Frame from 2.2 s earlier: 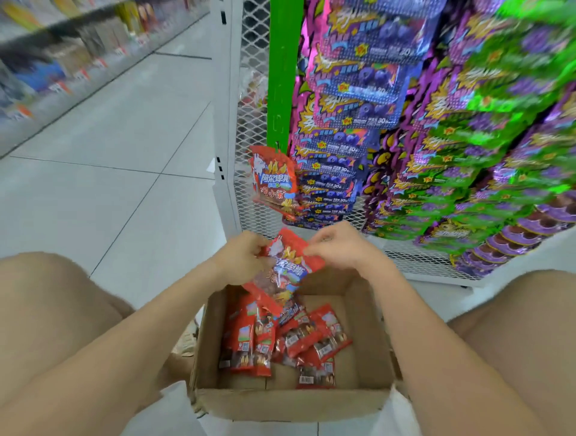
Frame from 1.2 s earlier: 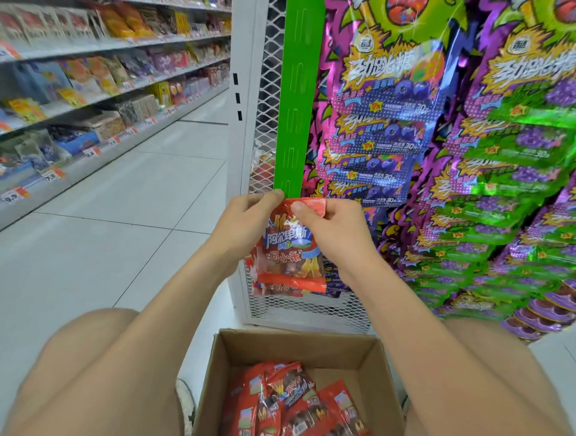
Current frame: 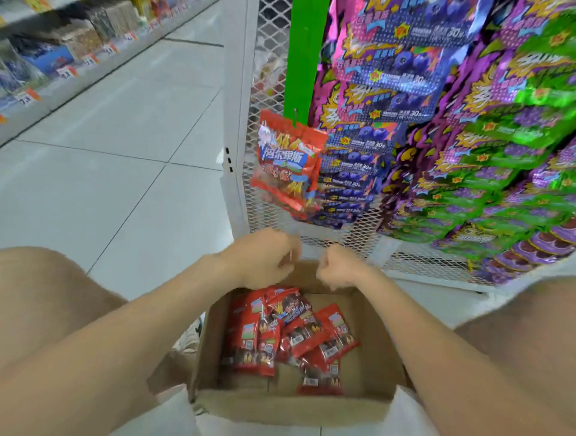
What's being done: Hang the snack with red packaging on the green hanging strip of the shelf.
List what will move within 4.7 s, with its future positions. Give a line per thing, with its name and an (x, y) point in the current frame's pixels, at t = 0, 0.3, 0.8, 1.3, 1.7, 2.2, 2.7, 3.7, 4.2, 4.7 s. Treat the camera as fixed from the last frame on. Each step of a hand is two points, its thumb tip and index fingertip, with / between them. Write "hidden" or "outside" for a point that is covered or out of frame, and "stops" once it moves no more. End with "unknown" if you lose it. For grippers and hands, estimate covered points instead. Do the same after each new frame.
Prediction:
red snack packet: (303, 334) (303, 334) (297, 330) (278, 262) (306, 187) (307, 116) (303, 141) (287, 132) stops
left hand: (289, 262)/(294, 260) (276, 292)/(272, 300) (273, 287)/(263, 299) (282, 242)/(280, 245) (278, 153)/(277, 112) (286, 65)/(293, 74) (291, 57)/(301, 93) (283, 171)/(276, 148) (281, 302)/(281, 309) (278, 297)/(277, 301)
right hand: (326, 271)/(330, 277) (316, 335)/(320, 339) (297, 309)/(299, 309) (316, 223)/(319, 215) (319, 161)/(320, 160) (321, 74)/(320, 95) (307, 72)/(313, 111) (328, 212)/(334, 227) (312, 334)/(321, 337) (322, 312)/(319, 312)

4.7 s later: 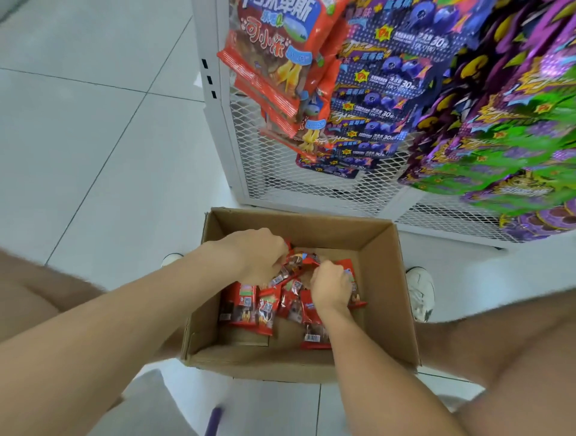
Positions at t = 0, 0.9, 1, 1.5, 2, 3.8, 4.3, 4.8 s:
red snack packet: (295, 265) (333, 100) (343, 16) outside outside outside stops
red snack packet: (349, 283) (349, 283) (349, 283) (349, 283) (349, 283) (327, 278) (306, 285) (309, 261)
left hand: (278, 260)/(276, 264) (294, 17)/(295, 17) outside outside outside unknown
right hand: (327, 272)/(323, 271) (332, 58)/(330, 33) outside outside outside (328, 291)/(342, 286) (310, 290)/(323, 286) (310, 249)/(311, 256)

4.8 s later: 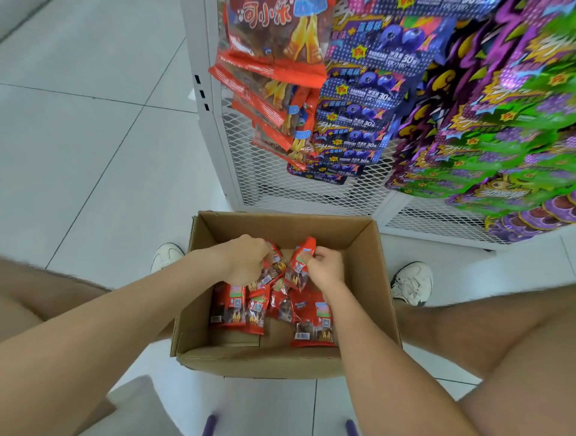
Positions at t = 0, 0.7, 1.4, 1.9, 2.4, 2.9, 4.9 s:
red snack packet: (301, 264) (273, 195) outside outside outside (284, 13) outside
red snack packet: (313, 322) (313, 322) hidden hidden hidden hidden (284, 282)
left hand: (257, 260)/(269, 258) (282, 153)/(267, 188) outside outside outside outside (272, 265)/(266, 277)
right hand: (303, 253)/(303, 260) (285, 172)/(285, 168) outside outside unknown

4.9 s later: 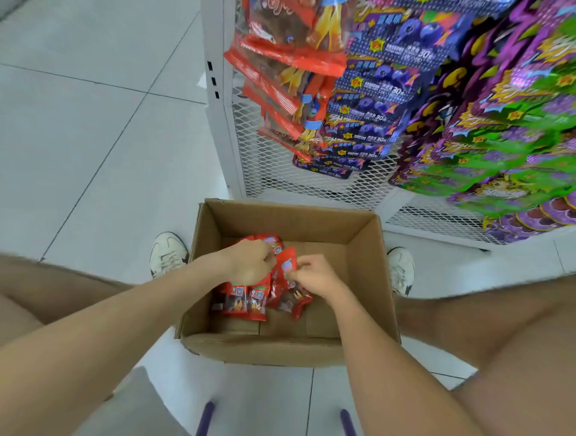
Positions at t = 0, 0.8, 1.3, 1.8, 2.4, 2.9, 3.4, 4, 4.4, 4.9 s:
red snack packet: (285, 274) (299, 115) hidden hidden hidden hidden hidden hidden hidden hidden
red snack packet: (236, 298) (236, 298) (236, 298) (236, 298) (236, 298) (236, 298) (236, 298) (248, 261) (261, 284) (290, 251)
left hand: (276, 256)/(269, 267) (255, 35)/(275, 79) unknown
right hand: (288, 277)/(291, 280) (325, 112)/(321, 111) unknown

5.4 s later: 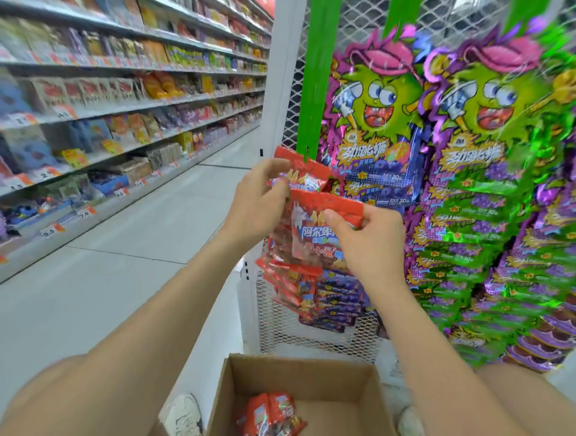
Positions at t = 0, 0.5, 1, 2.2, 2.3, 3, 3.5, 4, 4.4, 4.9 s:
red snack packet: (322, 232) (312, 147) (315, 158) (298, 168) stops
red snack packet: (270, 431) (270, 431) (270, 431) (270, 431) (270, 431) (280, 404) (303, 356) (329, 220) (329, 127) (321, 121)
left hand: (282, 182)/(295, 166) (310, 96)/(305, 119) (312, 107)/(318, 135) (279, 379)/(282, 379) (272, 410)/(273, 410) (274, 425)/(270, 406) (295, 365)/(294, 343) (292, 184)/(294, 161) (309, 71)/(309, 97) (320, 68)/(324, 98)
right hand: (324, 208)/(327, 213) (329, 109)/(327, 133) (332, 118)/(340, 146) (314, 390)/(311, 400) (320, 424)/(320, 435) outside (311, 339)/(308, 337) (337, 205)/(343, 227) (346, 96)/(342, 98) (335, 62)/(335, 82)

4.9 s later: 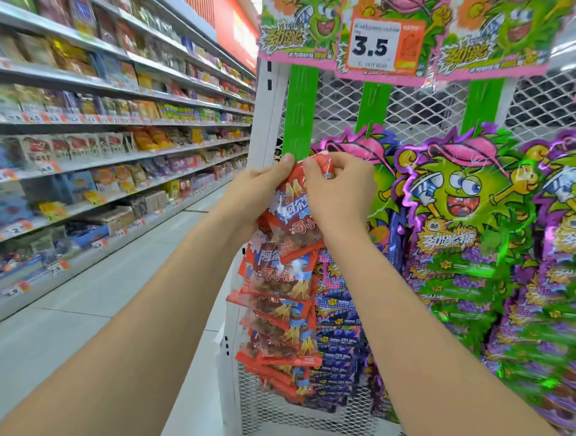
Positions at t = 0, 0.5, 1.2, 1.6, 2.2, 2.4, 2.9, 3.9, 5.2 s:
red snack packet: (299, 209) (296, 235) (282, 252) stops
red snack packet: outside outside outside outside outside outside outside (312, 195) (293, 199)
left hand: (296, 159)/(302, 183) (294, 194)/(291, 193) outside outside outside outside (279, 415)/(281, 417) (290, 152)/(288, 162) (269, 227)/(248, 198)
right hand: (311, 155)/(312, 172) (309, 188)/(310, 202) outside outside outside outside (305, 413)/(299, 432) (328, 152)/(337, 185) (321, 226)/(333, 213)

